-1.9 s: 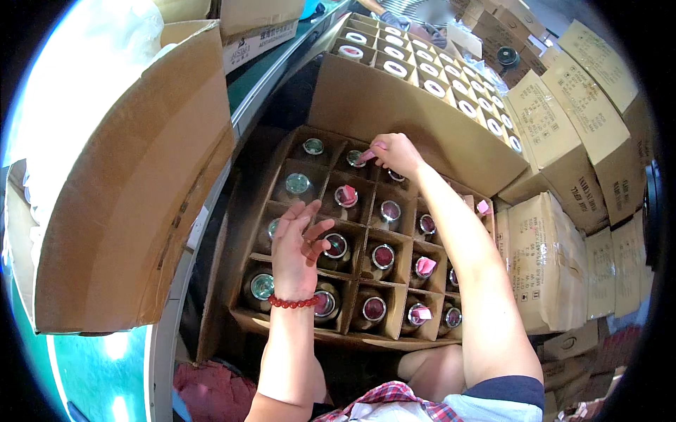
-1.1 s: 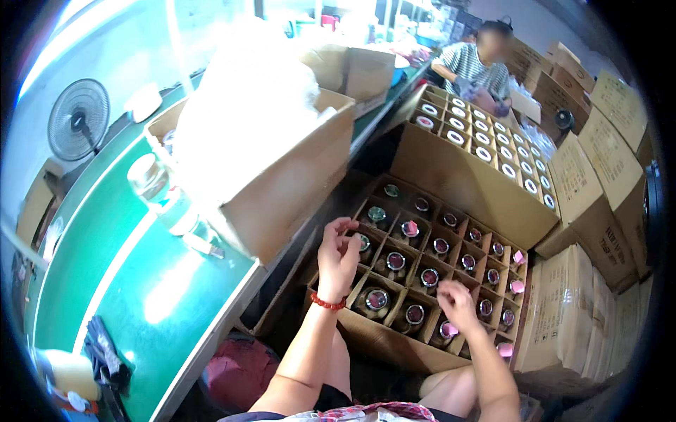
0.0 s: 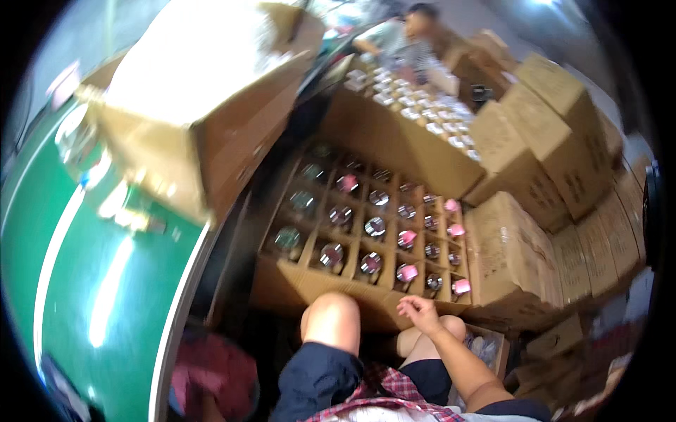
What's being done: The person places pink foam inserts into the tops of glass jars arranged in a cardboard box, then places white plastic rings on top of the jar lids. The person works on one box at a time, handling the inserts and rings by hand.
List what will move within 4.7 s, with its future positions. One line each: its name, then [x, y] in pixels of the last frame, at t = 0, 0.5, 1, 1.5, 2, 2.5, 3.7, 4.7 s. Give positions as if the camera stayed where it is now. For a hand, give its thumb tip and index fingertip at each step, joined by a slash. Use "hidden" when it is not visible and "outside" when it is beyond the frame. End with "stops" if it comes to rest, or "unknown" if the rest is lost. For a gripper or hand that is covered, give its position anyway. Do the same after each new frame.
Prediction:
stack of pink foam sheets: hidden hidden hidden hidden [229, 336] [366, 277] [393, 274] [313, 200]
pink foam insert: hidden hidden hidden hidden hidden hidden [428, 259] [342, 153]
left hand: [204, 356]/[194, 352] [202, 328]/[189, 319] [256, 323]/[237, 303] [204, 349]/[183, 335] [232, 328]/[220, 313] [371, 275]/[364, 264] [412, 261]/[406, 247] [307, 185]/[309, 184]
right hand: [404, 304]/[401, 302] [438, 302]/[425, 284] unknown

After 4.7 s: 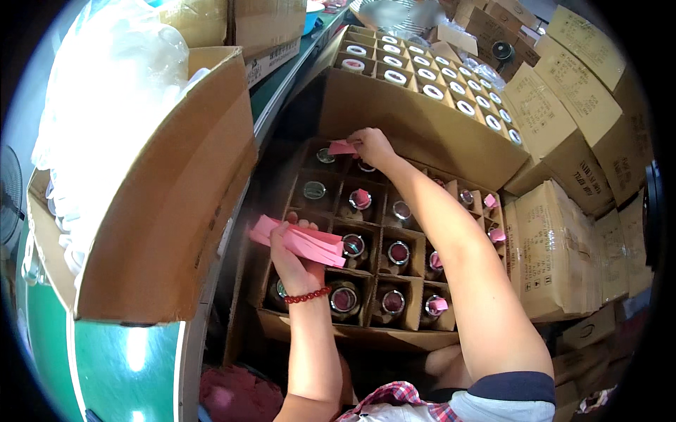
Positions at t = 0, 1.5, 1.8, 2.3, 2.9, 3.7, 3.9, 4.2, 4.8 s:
stack of pink foam sheets: [299, 241] [304, 229] [300, 230] [329, 231] [302, 228] [266, 236] [274, 234] [278, 228] [285, 224]
pink foam insert: hidden [362, 230] [372, 225] [365, 216] [345, 211] [319, 189] [314, 196] [305, 195] [306, 193]
left hand: [287, 223]/[292, 218] [303, 213]/[308, 205] [306, 213]/[301, 205] [336, 211]/[338, 223] [312, 210]/[311, 212] [256, 221]/[256, 218] [263, 220]/[260, 215] [266, 214]/[268, 209] [278, 213]/[275, 205]
right hand: [356, 144]/[350, 142] [379, 202]/[375, 217] [392, 184]/[388, 202] [366, 194]/[360, 203] [360, 222]/[349, 198] [324, 182]/[327, 181] [315, 187]/[313, 180] [306, 202]/[312, 184] [314, 202]/[313, 192]

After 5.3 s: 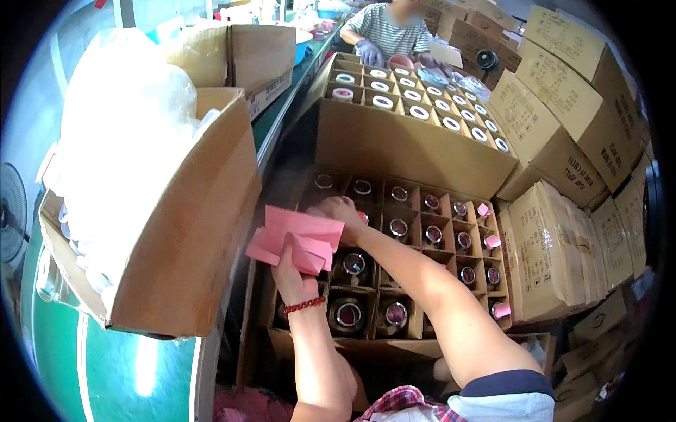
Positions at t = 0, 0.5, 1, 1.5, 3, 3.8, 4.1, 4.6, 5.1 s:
stack of pink foam sheets: [296, 242] [296, 252] [276, 264] [274, 264] [296, 246] [270, 257] [271, 256] [278, 254] [282, 253]
pink foam insert: hidden [337, 214] [330, 245] [304, 255] hidden hidden hidden hidden hidden
left hand: [293, 235]/[283, 228] [294, 238]/[286, 230] [274, 251]/[265, 244] [274, 249]/[261, 242] [296, 240]/[278, 230] [269, 246]/[262, 240] [269, 244]/[260, 239] [275, 242]/[273, 236] [276, 241]/[276, 236]
right hand: [322, 223]/[317, 214] [358, 214]/[349, 207] [351, 241]/[338, 238] [313, 252]/[315, 247] [303, 270]/[293, 261] [295, 249]/[298, 234] [308, 259]/[312, 247] [311, 261]/[308, 254] [303, 263]/[300, 246]

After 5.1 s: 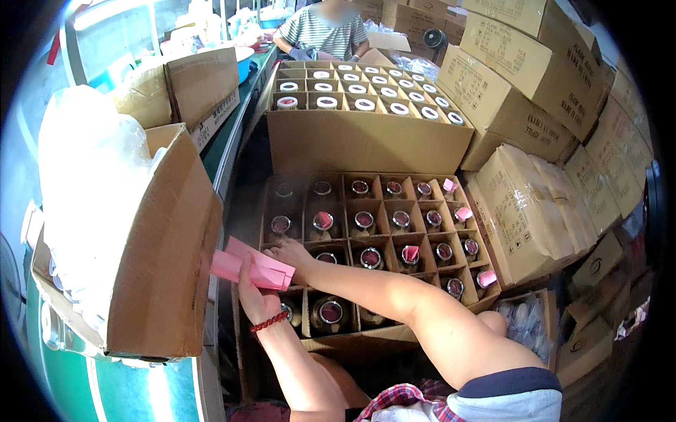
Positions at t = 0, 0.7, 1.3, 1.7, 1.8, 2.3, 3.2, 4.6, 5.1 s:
stack of pink foam sheets: [252, 266] [255, 263] [258, 267] [221, 323] [226, 364] outside hidden hidden hidden
pink foam insert: hidden hidden [307, 246] [293, 298] [283, 310] [272, 321] hidden [279, 313] [279, 313]
left hand: [244, 256]/[244, 251] [251, 255]/[245, 248] [260, 252]/[258, 246] [237, 317]/[230, 313] [246, 358]/[236, 354] outside outside [299, 410]/[291, 406] [291, 419]/[286, 415]
right hand: [277, 271]/[271, 256] [277, 285]/[266, 266] [326, 246]/[318, 236] [309, 288]/[295, 289] [300, 296]/[292, 296] [283, 314]/[286, 310] [278, 333]/[280, 312] [438, 193]/[442, 187] [464, 219]/[463, 218]

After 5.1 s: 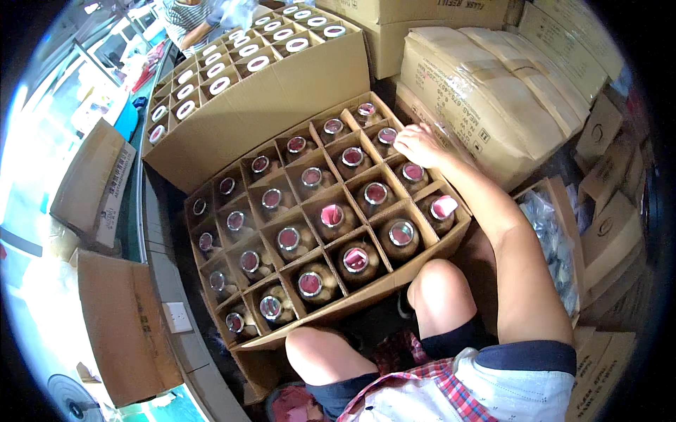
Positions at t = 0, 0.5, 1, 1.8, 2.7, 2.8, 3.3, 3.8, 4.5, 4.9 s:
left hand: [319, 393]/[315, 390] [314, 388]/[313, 383] [295, 392]/[290, 388] [110, 343]/[95, 341] [112, 346]/[100, 348] [119, 353]/[99, 345] [121, 356]/[109, 347] [123, 366]/[113, 349] [79, 352]/[73, 332] [72, 356]/[56, 342]
right hand: [398, 140]/[400, 137] [436, 221]/[445, 210] [328, 232]/[333, 212] [368, 270]/[359, 266] [369, 269]/[364, 265] [371, 268]/[366, 264] [369, 274]/[365, 270] [371, 275]/[368, 272] [371, 270]/[368, 266] [363, 271]/[360, 266]

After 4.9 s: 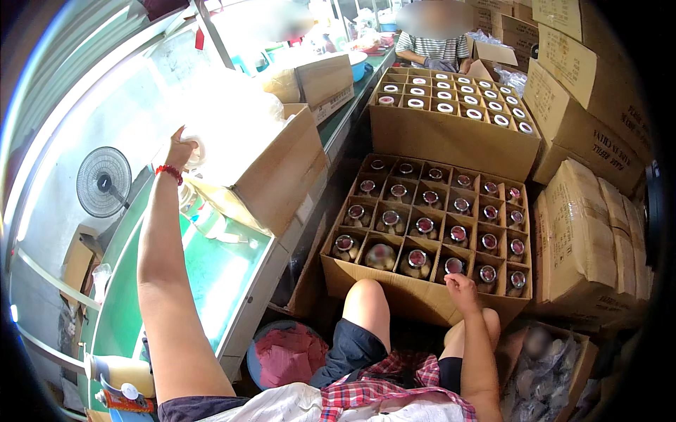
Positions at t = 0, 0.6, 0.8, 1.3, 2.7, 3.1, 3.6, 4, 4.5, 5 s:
bunch of white plastic rings: [193, 151] [221, 114] [328, 142] [432, 208] [428, 217] [429, 216] [441, 222] [435, 219] [435, 215] [429, 212]
white plastic ring: hidden hidden hidden [477, 249] [513, 278] stops
white plastic ring: hidden hidden hidden hidden hidden hidden [467, 223] [517, 219] [513, 246] [514, 248]
left hand: [191, 146]/[186, 127] [200, 112]/[208, 99] [347, 144]/[344, 125] [433, 212]/[431, 199] [429, 218]/[427, 206] [429, 220]/[429, 208] [444, 225]/[443, 211] [435, 224]/[435, 211] [433, 220]/[433, 208] [429, 216]/[430, 205]
right hand: [446, 280]/[446, 276] [434, 268]/[435, 254] [430, 246]/[433, 231] [484, 257]/[487, 246] [512, 288]/[512, 283] [514, 286]/[514, 279] [467, 242]/[466, 229] [517, 234]/[519, 228] [509, 257]/[510, 250] [516, 259]/[516, 255]

